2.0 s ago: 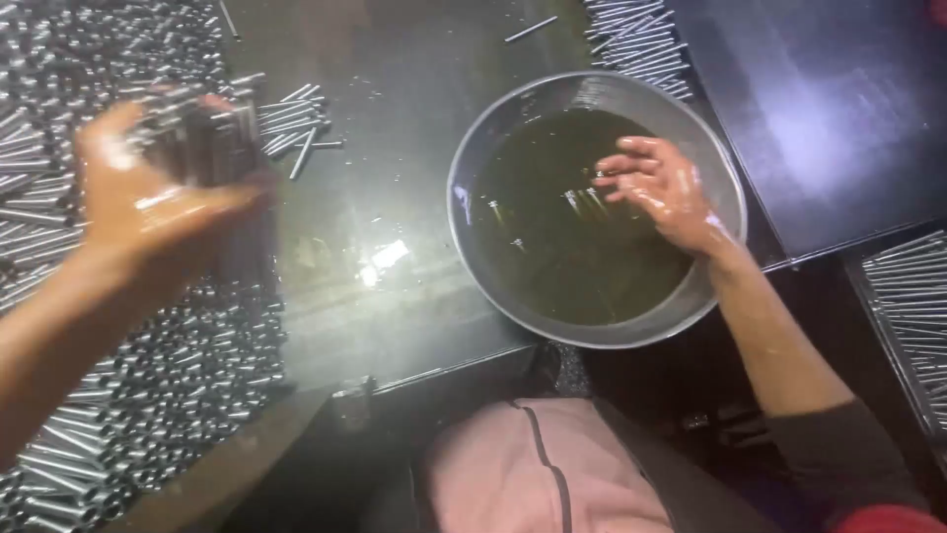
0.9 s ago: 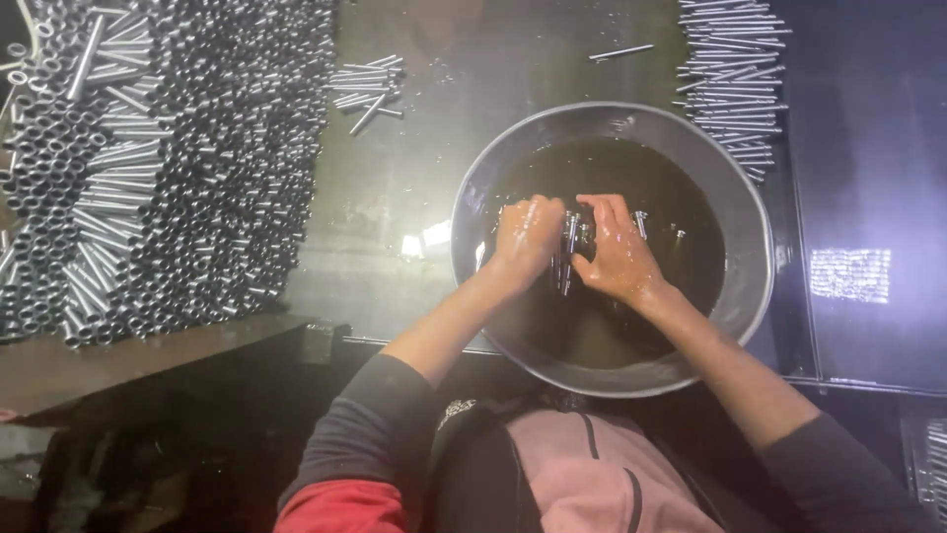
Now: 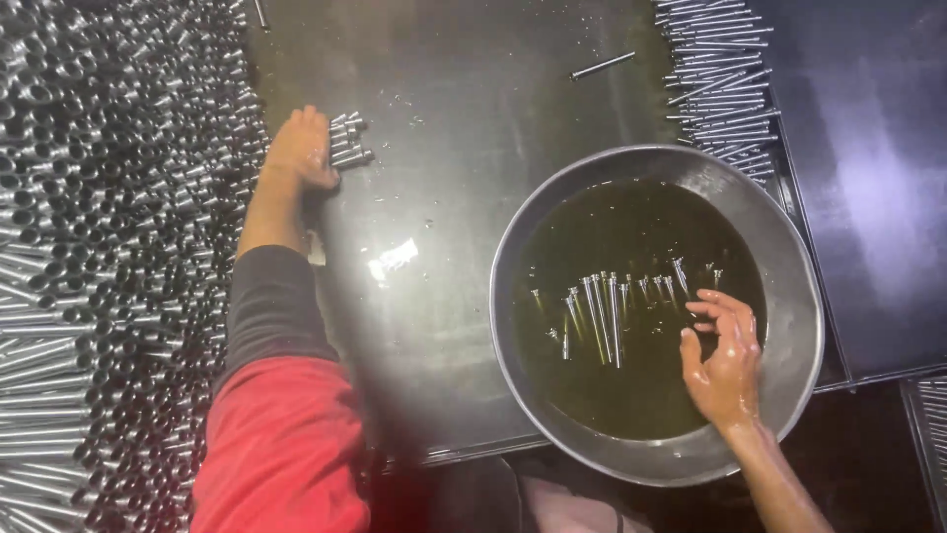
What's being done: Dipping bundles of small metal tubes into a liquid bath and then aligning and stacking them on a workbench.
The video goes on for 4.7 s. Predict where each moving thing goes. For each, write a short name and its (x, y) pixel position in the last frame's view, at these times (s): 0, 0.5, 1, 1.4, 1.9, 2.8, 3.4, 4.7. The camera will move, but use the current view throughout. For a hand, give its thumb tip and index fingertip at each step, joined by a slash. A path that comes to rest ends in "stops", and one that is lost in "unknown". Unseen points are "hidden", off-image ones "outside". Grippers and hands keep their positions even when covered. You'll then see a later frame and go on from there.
large bundle of metal tubes: (604, 311) (604, 311) (604, 311) (604, 311) (604, 311) (655, 287) (662, 300) (631, 289)
small bunch of metal tubes: (340, 142) (348, 187) (713, 311) (722, 283) (754, 297) (740, 261) (730, 302) hidden
left hand: (333, 184)/(322, 126) (346, 226)/(328, 201) (717, 304)/(689, 303) (699, 287)/(667, 280) (727, 287)/(708, 254) (728, 261)/(723, 232) (703, 278)/(721, 274) (656, 239)/(640, 224)
right hand: (690, 332)/(692, 311) (722, 334)/(728, 307) (734, 296)/(718, 270) (720, 299)/(750, 256) (731, 349)/(759, 376) (727, 309)/(726, 328) (730, 328)/(719, 343) (714, 354)/(677, 369)

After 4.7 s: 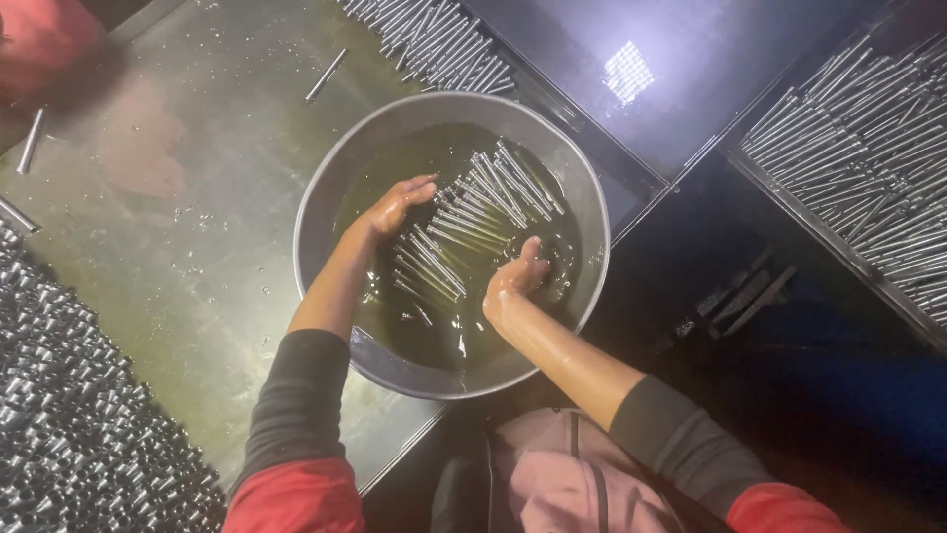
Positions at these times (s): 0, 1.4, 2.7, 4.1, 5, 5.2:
large bundle of metal tubes: (462, 230) (433, 245) (452, 230) (454, 227) (445, 220) (428, 231)
left hand: (438, 181)/(437, 176) (399, 244)/(412, 248) (420, 185)/(435, 188) (383, 200)/(379, 205) (380, 223)/(380, 216) (377, 233)/(386, 235)
right hand: (544, 237)/(547, 265) (466, 285)/(480, 310) (528, 213)/(517, 204) (530, 249)/(533, 256) (515, 248)/(509, 254) (430, 249)/(420, 240)

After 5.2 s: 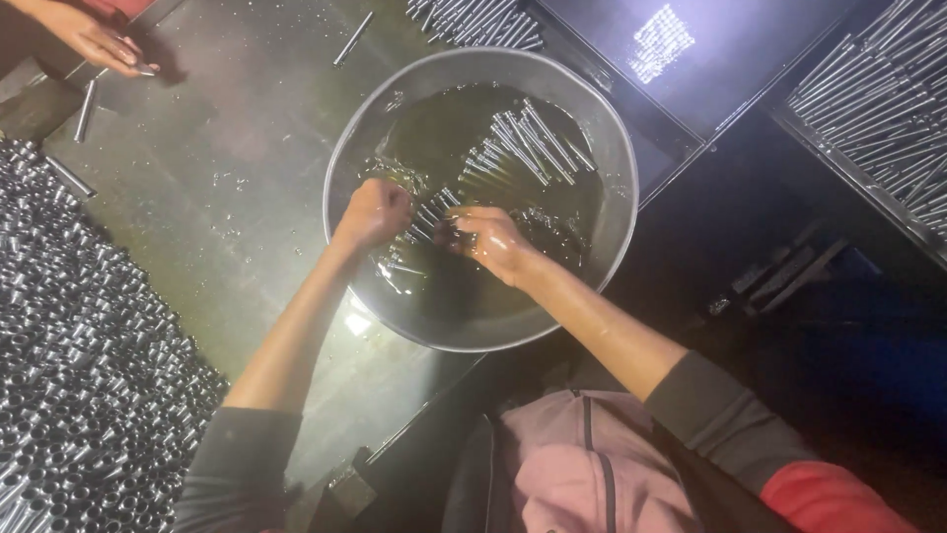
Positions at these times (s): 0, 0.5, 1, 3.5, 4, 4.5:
large bundle of metal tubes: (451, 204) (469, 185) (493, 157) (385, 93) outside (403, 99)
left hand: (400, 205)/(410, 208) (508, 195)/(472, 195) (506, 168)/(462, 196) (429, 98)/(388, 79) (431, 16)/outside (472, 96)/(370, 77)
right hand: (453, 220)/(443, 212) (539, 157)/(560, 131) (506, 162)/(504, 161) (425, 79)/(413, 135) outside (441, 54)/(407, 111)

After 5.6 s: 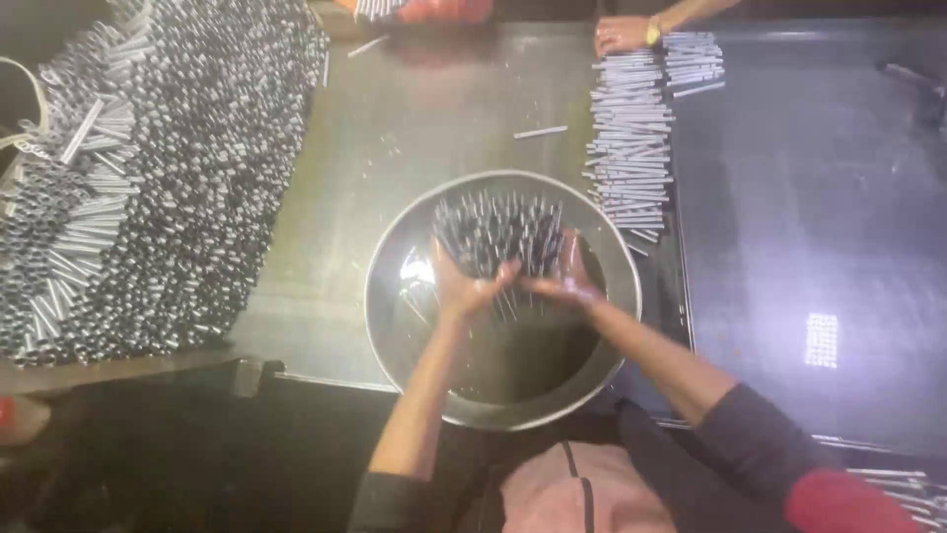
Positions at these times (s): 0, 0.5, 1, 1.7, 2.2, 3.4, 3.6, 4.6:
large bundle of metal tubes: (499, 237) (578, 85) (532, 100) (578, 185) (794, 357) (840, 373) stops
left hand: (471, 247)/(467, 222) (543, 203)/(418, 102) (515, 228)/(465, 173) (595, 237)/(551, 145) (798, 387)/(794, 342) (849, 403)/(840, 321) (842, 405)/(838, 330) (835, 415)/(820, 310)
right hand: (561, 224)/(500, 268) (591, 244)/(580, 223) (577, 2)/(524, 48) (698, 242)/(648, 230) (786, 399)/(803, 362) (817, 406)/(849, 357) (827, 403)/(855, 351) (839, 406)/(846, 345)

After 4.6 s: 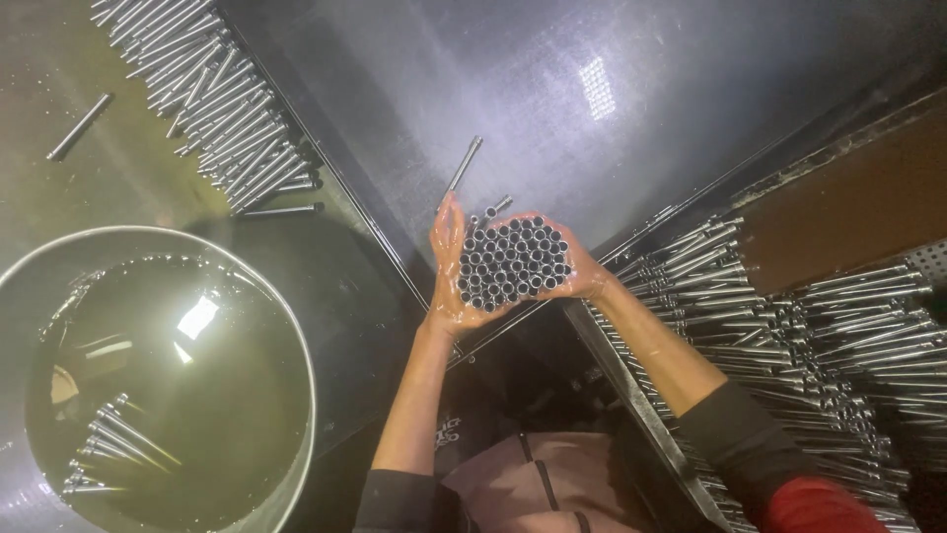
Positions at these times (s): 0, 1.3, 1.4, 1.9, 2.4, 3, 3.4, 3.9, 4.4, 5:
large bundle of metal tubes: (513, 262) (515, 277) (508, 246) (541, 261) (892, 355) (932, 358) (925, 349) (880, 353) (927, 369) (924, 371)
left hand: (527, 309)/(458, 205) (524, 308)/(487, 231) (522, 286)/(482, 213) (553, 287)/(501, 208) (844, 403)/(800, 280) (885, 378)/(888, 294) (929, 386)/(922, 276) (849, 379)/(898, 301) (906, 401)/outside (920, 403)/outside
right hand: (521, 304)/(502, 226) (521, 303)/(518, 244) (515, 282)/(518, 229) (580, 347)/(629, 289) (856, 432)/outside outside (911, 390)/outside (867, 404)/outside (915, 405)/outside outside

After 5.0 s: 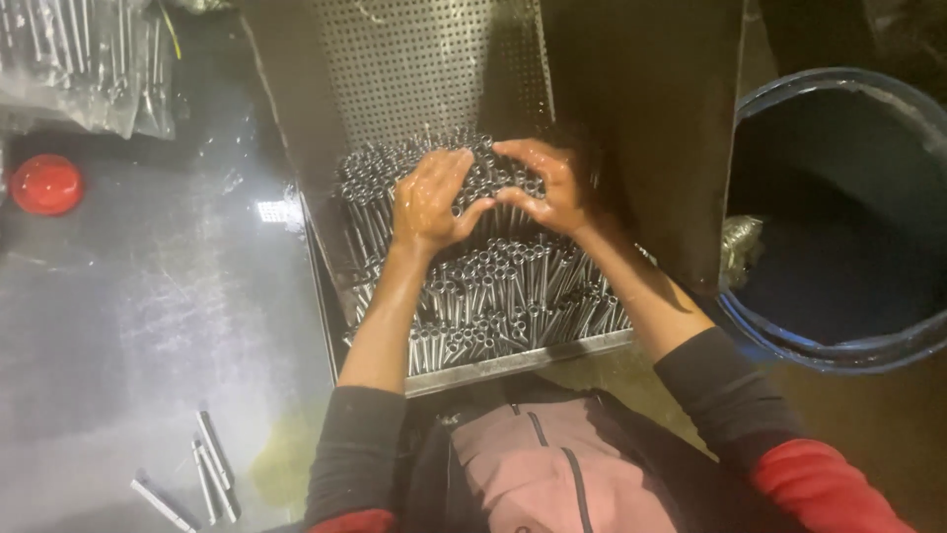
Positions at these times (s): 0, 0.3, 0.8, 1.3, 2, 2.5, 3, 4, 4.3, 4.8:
large bundle of metal tubes: (485, 181) (483, 175) (473, 182) (466, 174) (470, 174) (495, 192) stops
handful of a few metal tubes: (201, 474) (201, 474) (201, 474) (201, 474) (201, 474) (201, 474) (203, 451) (281, 475) (273, 522) outside
left hand: (497, 205)/(470, 162) (495, 209)/(464, 154) (485, 217)/(466, 162) (488, 202)/(449, 130) (474, 170)/(457, 149) (465, 242)/(450, 208) (226, 468)/(168, 491) (291, 521)/(273, 503) outside outside
right hand: (495, 200)/(495, 152) (491, 220)/(489, 146) (475, 183)/(469, 145) (478, 176)/(471, 150) (467, 166)/(464, 155) (526, 225)/(502, 194) (281, 451)/(265, 446) (232, 451)/(223, 467) (249, 529)/(246, 507) (243, 525)/(241, 486)

